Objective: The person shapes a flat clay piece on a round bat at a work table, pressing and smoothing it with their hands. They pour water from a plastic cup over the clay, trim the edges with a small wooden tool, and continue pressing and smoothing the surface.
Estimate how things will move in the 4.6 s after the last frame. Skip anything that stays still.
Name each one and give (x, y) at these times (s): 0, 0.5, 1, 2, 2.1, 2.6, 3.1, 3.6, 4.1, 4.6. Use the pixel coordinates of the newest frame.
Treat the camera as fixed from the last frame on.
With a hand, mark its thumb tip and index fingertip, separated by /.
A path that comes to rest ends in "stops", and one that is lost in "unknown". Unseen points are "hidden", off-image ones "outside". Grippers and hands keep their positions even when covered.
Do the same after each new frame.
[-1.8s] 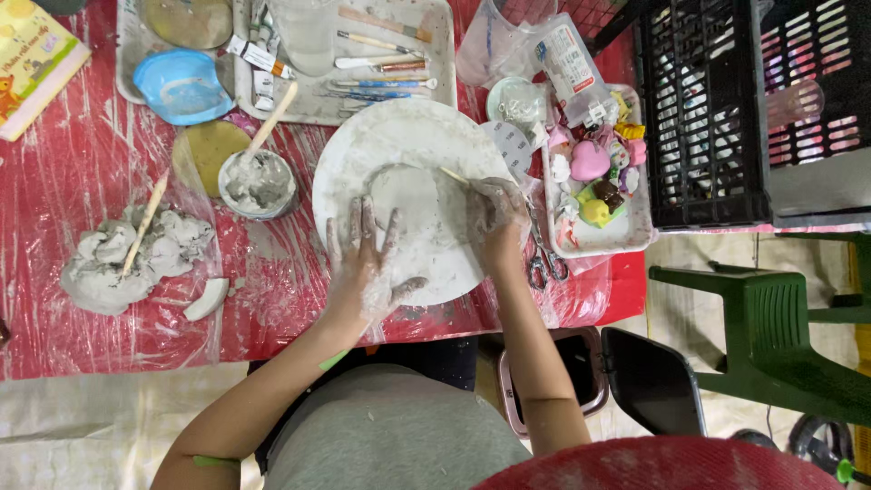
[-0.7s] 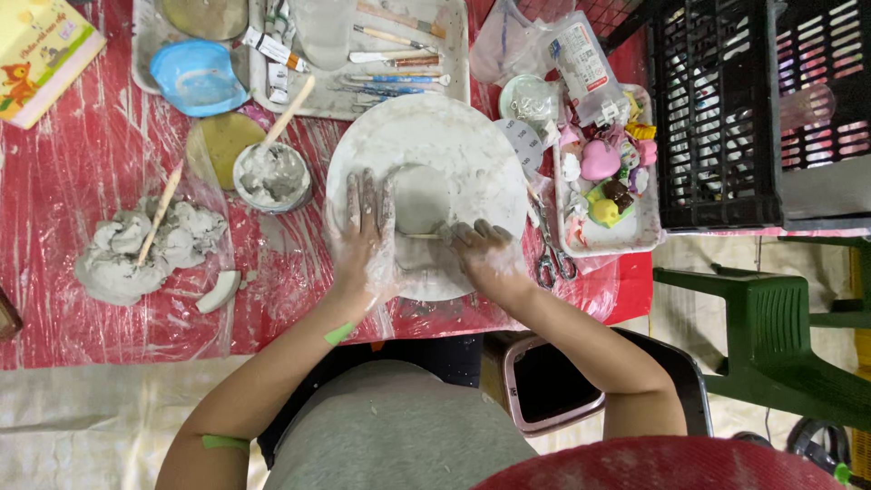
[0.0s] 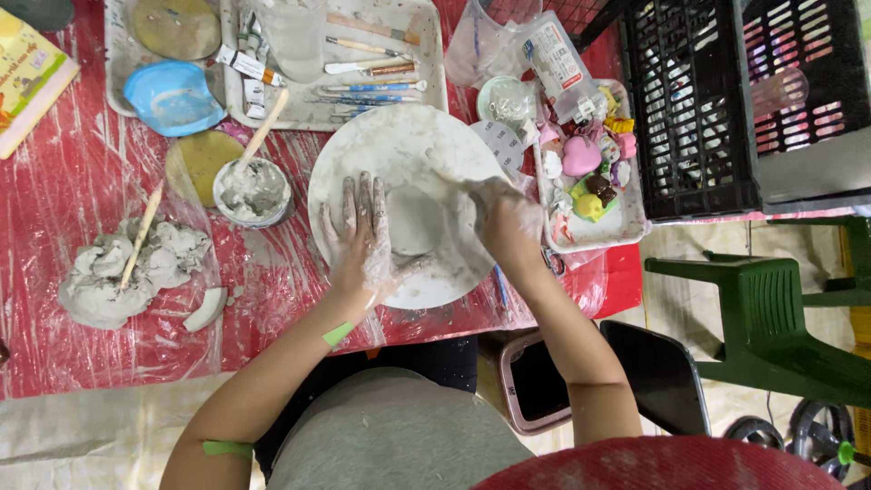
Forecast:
round white turntable bat: (410, 206) (409, 206) (410, 205) (413, 207) (412, 208) (414, 208) (417, 208) (414, 214) (414, 215) (405, 223)
flat gray clay disc: (412, 220) (411, 220) (410, 219) (410, 219) (407, 218) (401, 209) (402, 201) (409, 194) (416, 193) (423, 202)
wooden modeling tool: (460, 185) (473, 198) (461, 198) (440, 198) (458, 175) (437, 186) (469, 159) (465, 187) (481, 163) (460, 184)
left hand: (427, 270)/(378, 186) (429, 261)/(373, 183) (427, 264)/(371, 180) (418, 267)/(368, 168) (411, 267)/(373, 162) (403, 244)/(394, 141) (412, 181)/(378, 107) (418, 257)/(362, 176) (392, 202)/(362, 144) (399, 225)/(366, 157)
right hand: (461, 207)/(459, 206) (480, 219)/(475, 197) (495, 215)/(491, 204) (466, 198)/(455, 192) (468, 195)/(455, 186) (465, 183)/(457, 178) (474, 186)/(466, 179) (475, 187)/(462, 176) (479, 196)/(483, 184) (484, 189)/(473, 177)

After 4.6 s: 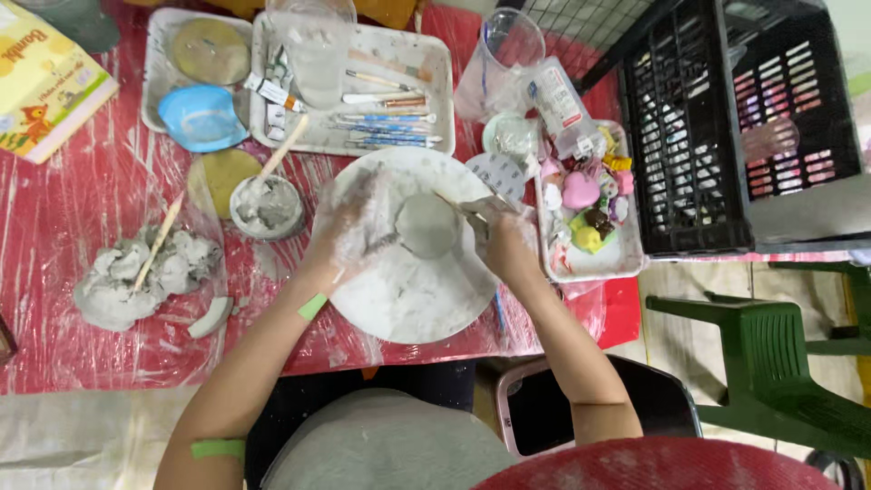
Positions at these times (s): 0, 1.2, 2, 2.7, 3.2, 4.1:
flat gray clay disc: (427, 226) (425, 250) stops
wooden modeling tool: (464, 211) hidden (453, 281) (454, 251) (455, 217) (517, 244)
left hand: (403, 247)/(375, 181) (424, 194)/(431, 166) (432, 201)/(436, 171) (433, 194)/(437, 167) (429, 186)/(444, 162) (374, 232)/(341, 199)
right hand: (487, 218)/(477, 205) (481, 240)/(472, 223) (467, 307)/(459, 286) (485, 273)/(463, 255) (461, 223)/(459, 211) (525, 257)/(522, 240)

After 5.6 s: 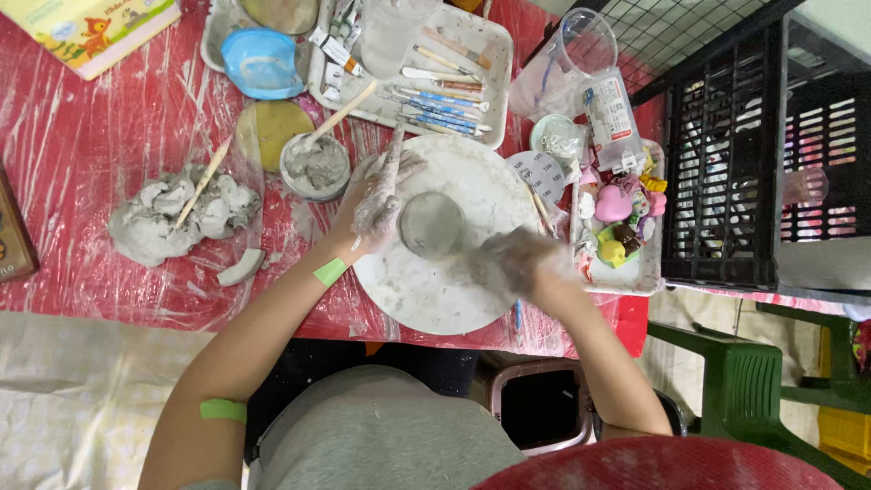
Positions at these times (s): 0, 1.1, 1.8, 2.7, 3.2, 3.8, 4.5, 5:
flat gray clay disc: (431, 225) (434, 232) (433, 237) (434, 239) (431, 242) (433, 245) (454, 252) (454, 252)
wooden modeling tool: hidden hidden (480, 235) (509, 244) (481, 241) (509, 250) (531, 268) (476, 287)
left hand: (407, 198)/(396, 132) (408, 227)/(389, 164) (405, 268)/(413, 206) (426, 275)/(433, 209) (419, 285)/(402, 185) (409, 300)/(405, 199) (432, 306)/(429, 201) (424, 300)/(422, 228)
right hand: (499, 261)/(481, 250) (486, 241)/(480, 215) (463, 248)/(465, 221) (482, 260)/(489, 237) (466, 260)/(462, 235) (490, 276)/(490, 260) (508, 276)/(510, 271) (470, 305)/(473, 299)

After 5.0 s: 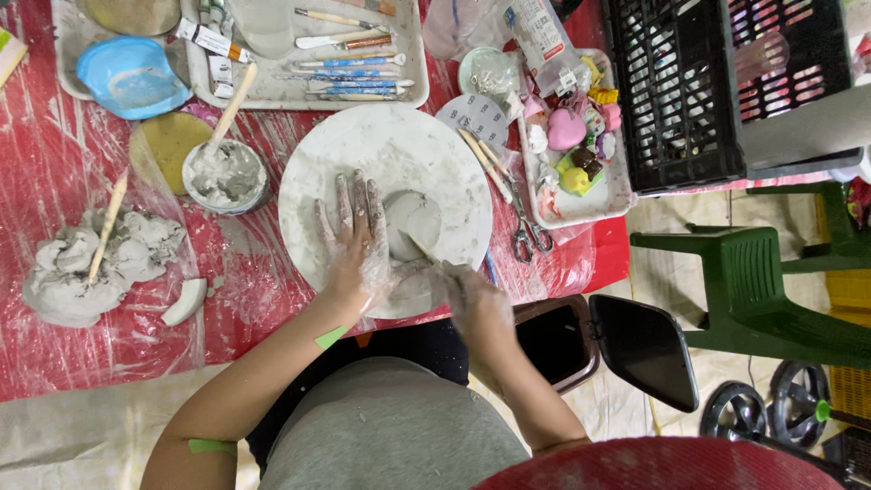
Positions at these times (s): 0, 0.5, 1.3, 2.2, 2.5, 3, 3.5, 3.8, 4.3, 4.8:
wooden modeling tool: (431, 260) (432, 235) hidden (469, 208) (457, 165) (384, 134) stops
clear plastic bottle with label: (544, 41) (544, 41) (544, 41) (544, 41) (544, 41) (540, 36) (556, 129) (420, 204) (414, 231) (420, 246)
left hand: (406, 278)/(385, 207) (419, 267)/(379, 192) (428, 290)/(387, 180) (406, 296)/(412, 185) (410, 291)/(399, 178) (409, 288)/(390, 194) (372, 212)/(352, 146) (394, 239)/(361, 167) (339, 226)/(324, 164) (327, 231)/(314, 168)
right hand: (450, 272)/(453, 265) (444, 264)/(444, 245) (477, 257)/(475, 249) (474, 221)/(475, 209) (467, 198)/(474, 171) (504, 73)/(576, 9) (571, 168)/(579, 138) (463, 223)/(456, 164) (402, 227)/(401, 197) (402, 248)/(393, 195)

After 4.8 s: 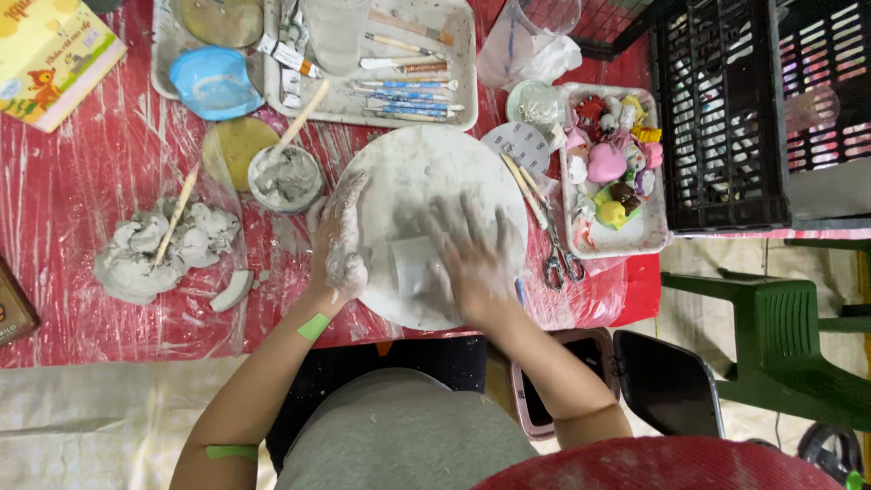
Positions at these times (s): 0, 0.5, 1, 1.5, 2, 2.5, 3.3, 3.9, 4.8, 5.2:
clear plastic bottle with label: (453, 261) (450, 258) (448, 261) (537, 210) (490, 231) (481, 200) (469, 254) (456, 267) (469, 175) (466, 242)
left hand: (364, 238)/(358, 178) (357, 233)/(341, 175) (363, 236)/(339, 177) (393, 238)/(384, 188) (395, 228)/(382, 184) (385, 227)/(374, 183) (376, 231)/(365, 178) (379, 228)/(363, 176) (369, 201)/(361, 156) (368, 203)/(358, 154)
right hand: (432, 262)/(429, 210) (427, 265)/(421, 212) (398, 260)/(410, 196) (511, 229)/(554, 165) (456, 228)/(473, 195) (444, 150)/(468, 108) (422, 271)/(427, 212) (421, 311)/(427, 257) (445, 153)/(429, 109) (423, 252)/(419, 201)

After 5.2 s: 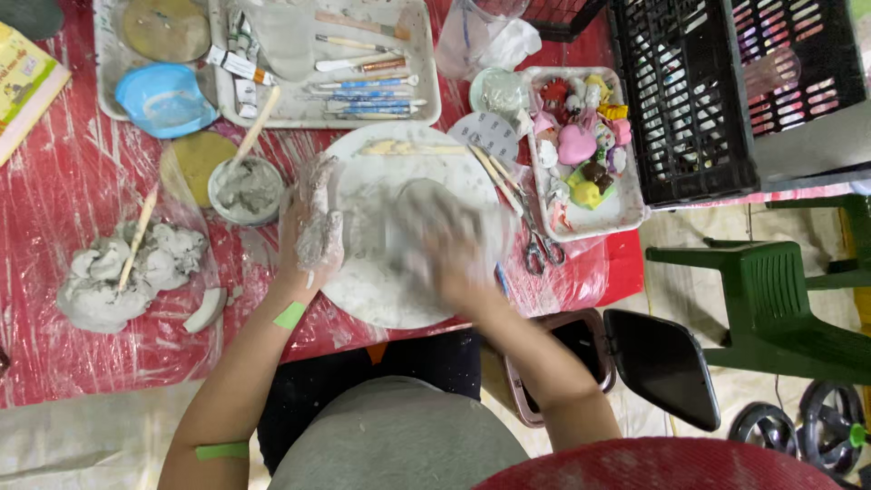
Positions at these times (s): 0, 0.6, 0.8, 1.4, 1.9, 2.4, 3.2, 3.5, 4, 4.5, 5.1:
clear plastic bottle with label: (446, 237) (431, 171) (435, 234) (463, 225) (450, 215) (440, 187) (458, 266) (498, 214) (439, 252) (426, 183) (430, 226)
left hand: (343, 207)/(328, 159) (339, 205)/(327, 159) (344, 204)/(328, 158) (352, 223)/(334, 168) (357, 234)/(344, 180) (347, 224)/(332, 173) (352, 225)/(331, 172) (353, 228)/(326, 182) (348, 223)/(332, 171) (350, 221)/(323, 167) (342, 214)/(313, 164)
right hand: (405, 251)/(396, 201) (375, 165)/(370, 114) (395, 253)/(398, 203) (430, 192)/(425, 155) (424, 177)/(425, 137) (394, 150)/(401, 108) (420, 296)/(431, 242) (473, 231)/(507, 186) (392, 249)/(383, 203) (384, 194)/(384, 136) (374, 221)/(360, 159)

